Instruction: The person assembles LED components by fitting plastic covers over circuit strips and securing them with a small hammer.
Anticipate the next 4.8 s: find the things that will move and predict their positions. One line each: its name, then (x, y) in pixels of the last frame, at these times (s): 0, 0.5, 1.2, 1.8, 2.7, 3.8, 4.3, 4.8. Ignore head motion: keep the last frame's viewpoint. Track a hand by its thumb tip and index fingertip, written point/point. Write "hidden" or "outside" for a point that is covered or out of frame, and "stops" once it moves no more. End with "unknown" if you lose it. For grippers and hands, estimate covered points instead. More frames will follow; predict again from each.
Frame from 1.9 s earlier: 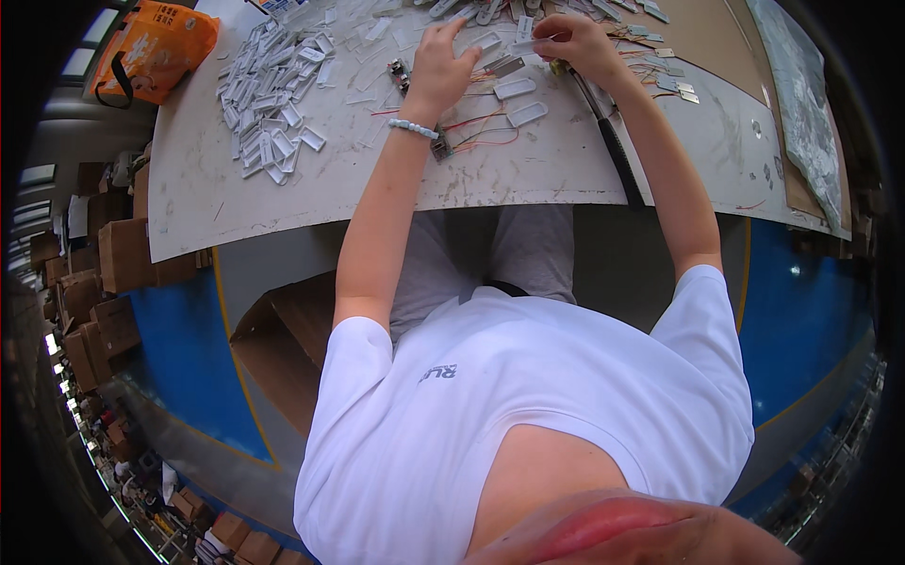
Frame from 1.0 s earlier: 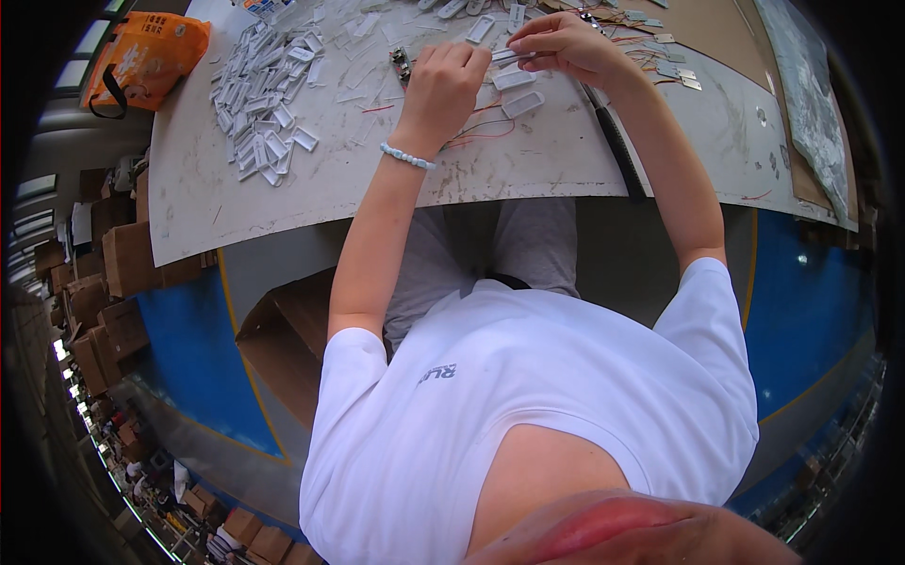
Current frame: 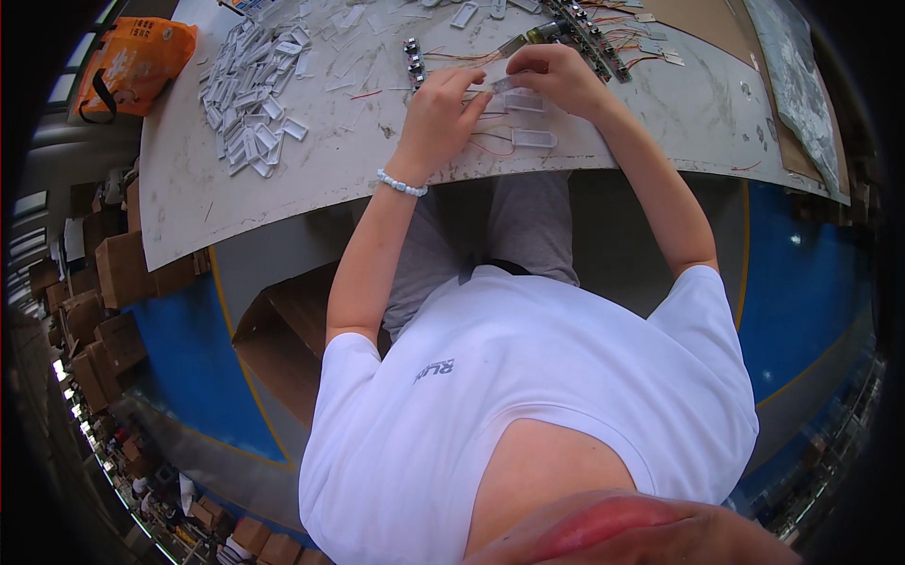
clear plastic cover: hidden hidden hidden hidden (490, 24) (504, 75) stops
left hand: (484, 94)/(479, 75) (481, 67)/(484, 55) (486, 83)/(498, 67) (476, 111)/(495, 93) (486, 113)/(501, 95) stops
right hand: (514, 80)/(510, 73) (508, 73)/(503, 63) (505, 80)/(507, 68) (508, 79)/(507, 68) (495, 38)/(493, 27) (522, 80)/(517, 69) stops

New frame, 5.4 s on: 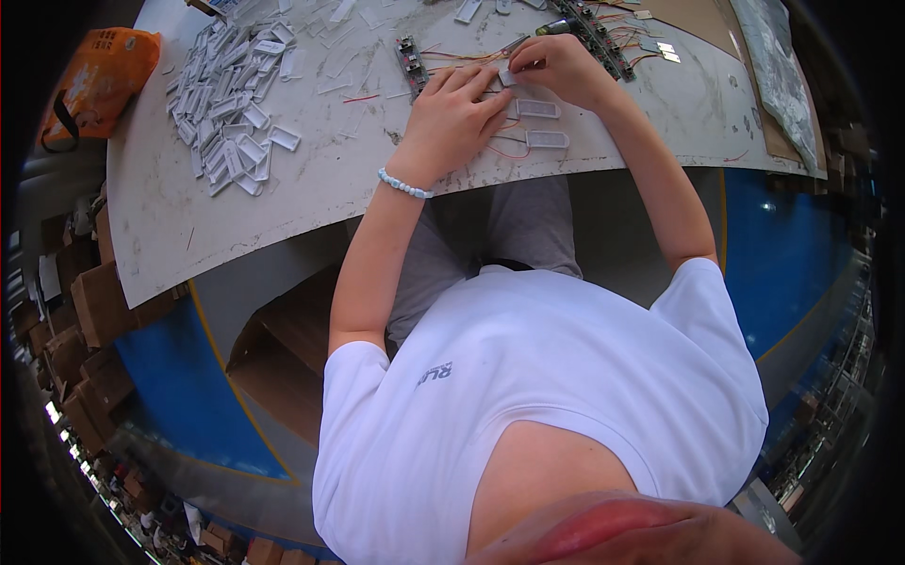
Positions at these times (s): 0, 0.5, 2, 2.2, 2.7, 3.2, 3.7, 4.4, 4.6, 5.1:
small hammer with black handle: (597, 92) (597, 92) (595, 95) (591, 110) (617, 92) (611, 99) stops
white plastic LED housing: hidden hidden hidden hidden hidden (469, 12) (506, 4) (499, 23) (501, 28) (493, 17)
left hand: (502, 115)/(509, 93) (505, 116)/(511, 95) (497, 110)/(504, 90) (500, 110)/(506, 91) (497, 101)/(504, 82) (472, 42)/(474, 34) (489, 44)/(483, 38) (476, 27)/(474, 27) (475, 22)/(474, 21) (470, 18)/(471, 18)
right hand: (520, 76)/(512, 66) (516, 74)/(516, 61) (600, 119)/(599, 107) (587, 142)/(593, 131) (623, 104)/(623, 108) (482, 18)/(468, 9) (504, 5)/outside (514, 19)/(508, 12) (516, 30)/(511, 26) (520, 28)/(518, 18)

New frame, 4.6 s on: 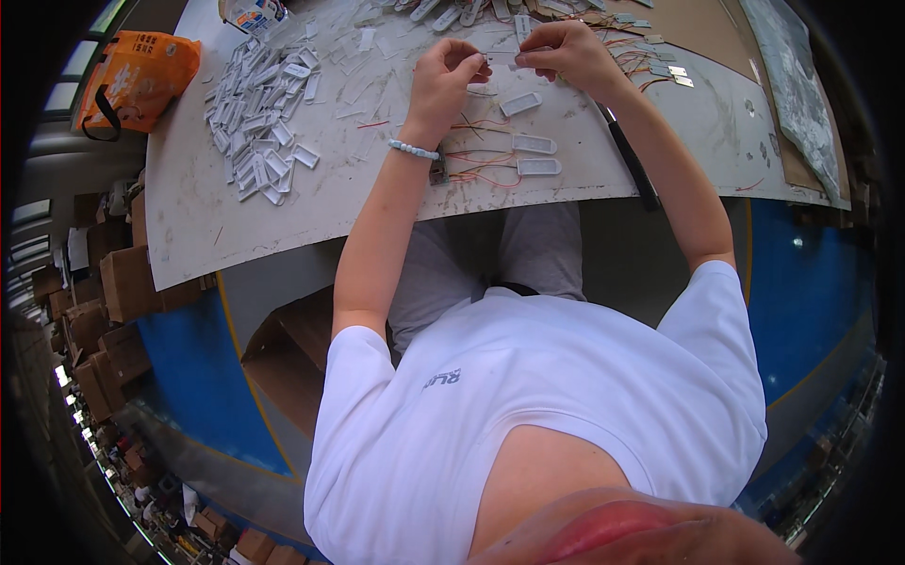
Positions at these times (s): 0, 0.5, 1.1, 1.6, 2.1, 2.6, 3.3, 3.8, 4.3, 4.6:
white plastic LED housing: (499, 59) (492, 49) (497, 47) (490, 51) (477, 56) (475, 62) (480, 65) stops
left hand: (480, 53)/(481, 52) (475, 49)/(478, 49) (484, 58)/(474, 45) (479, 62)/(463, 42) (462, 58)/(459, 42) (458, 52)/(464, 43) (470, 79)/(472, 73) (479, 102)/(476, 82) (487, 113)/(485, 87) (482, 108)/(480, 86)
right hand: (519, 61)/(516, 56) (522, 58)/(521, 48) (521, 20)/(527, 16) (495, 42)/(491, 44) (484, 52)/(479, 51) (483, 58)/(475, 52) (480, 68)/(485, 57) (487, 68)/(490, 59) (389, 12)/(388, 1) (389, 2)/outside

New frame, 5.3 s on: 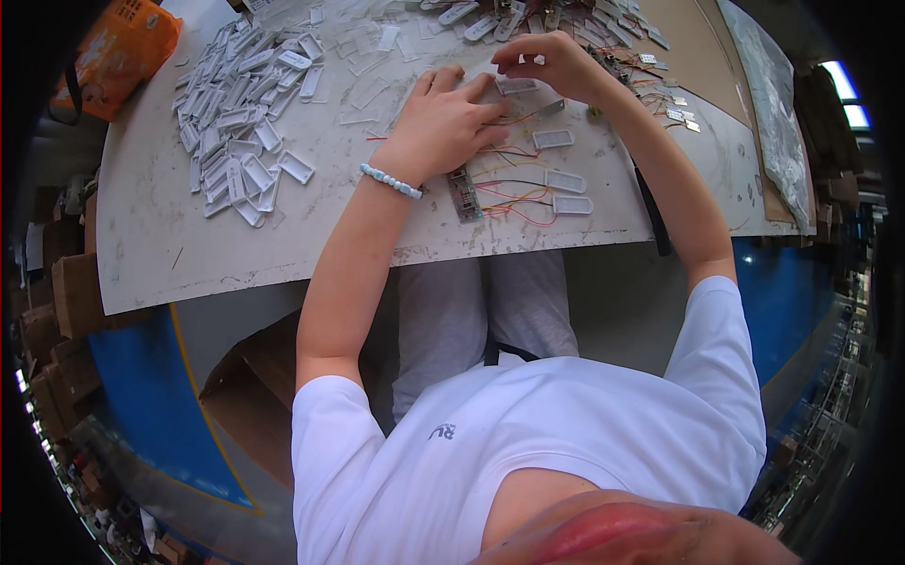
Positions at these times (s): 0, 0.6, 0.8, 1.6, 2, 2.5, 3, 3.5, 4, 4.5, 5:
small hammer with black handle: (633, 162) (633, 162) (633, 162) (633, 162) (633, 162) (633, 162) (633, 162) (633, 162) (635, 155) (586, 122) (626, 125)
clear plastic cover: (488, 68) (517, 72) (513, 81) stops
right hand: (509, 71)/(494, 60) (529, 72)/(524, 61) (529, 80)/(525, 70) (526, 87)/(520, 75) (524, 87)/(519, 76) (510, 80)/(517, 72) (508, 71)/(512, 67) (587, 77)/(596, 71) (630, 171)/(622, 171) (590, 133)/(594, 128) (628, 132)/(621, 125)

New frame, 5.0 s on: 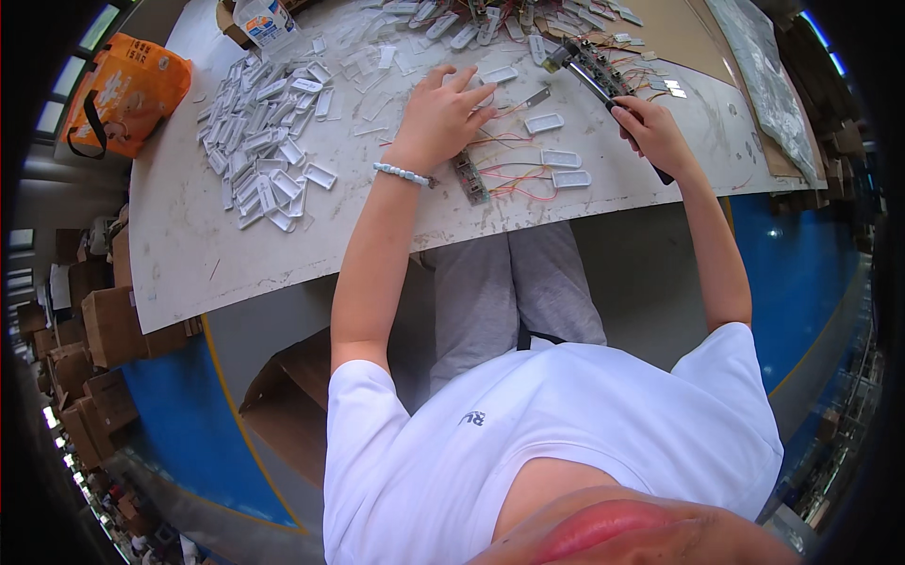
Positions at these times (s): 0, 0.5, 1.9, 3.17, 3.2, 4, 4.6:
small hammer with black handle: (609, 103) (608, 124) stops
white plastic LED housing: hidden hidden hidden (525, 81) (527, 82) (523, 104) (523, 104)
left hand: (489, 110)/(487, 86) (389, 70)/(387, 65) (510, 131)/(500, 131) (504, 89)/(504, 84) (506, 90)/(507, 85) (504, 93)/(505, 82) (510, 119)/(512, 112)
right hand: (614, 110)/(609, 106) (525, 41)/(536, 34) (387, 77)/(371, 69) (536, 68)/(515, 62) (538, 70)/(518, 64) (524, 98)/(521, 96) (522, 100)/(524, 91)

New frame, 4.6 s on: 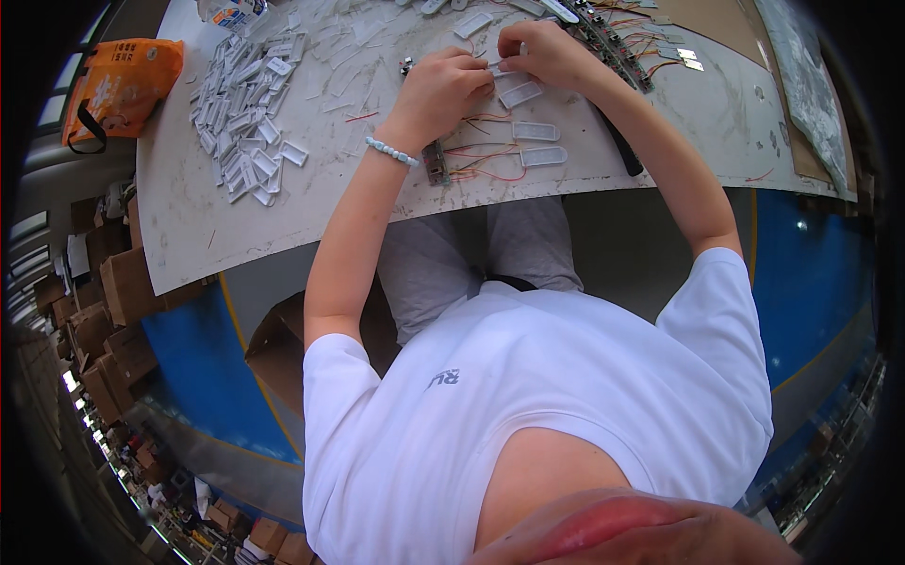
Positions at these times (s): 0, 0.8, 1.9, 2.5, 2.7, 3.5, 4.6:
left hand: (486, 86)/(489, 77) (500, 104)/(498, 90) (493, 101)/(498, 83) stops
right hand: (505, 63)/(508, 53) (377, 33)/(368, 29) (520, 58)/(526, 56) (524, 61)/(530, 53) (521, 62)/(523, 53) (520, 69)/(516, 55) (522, 67)/(512, 52)

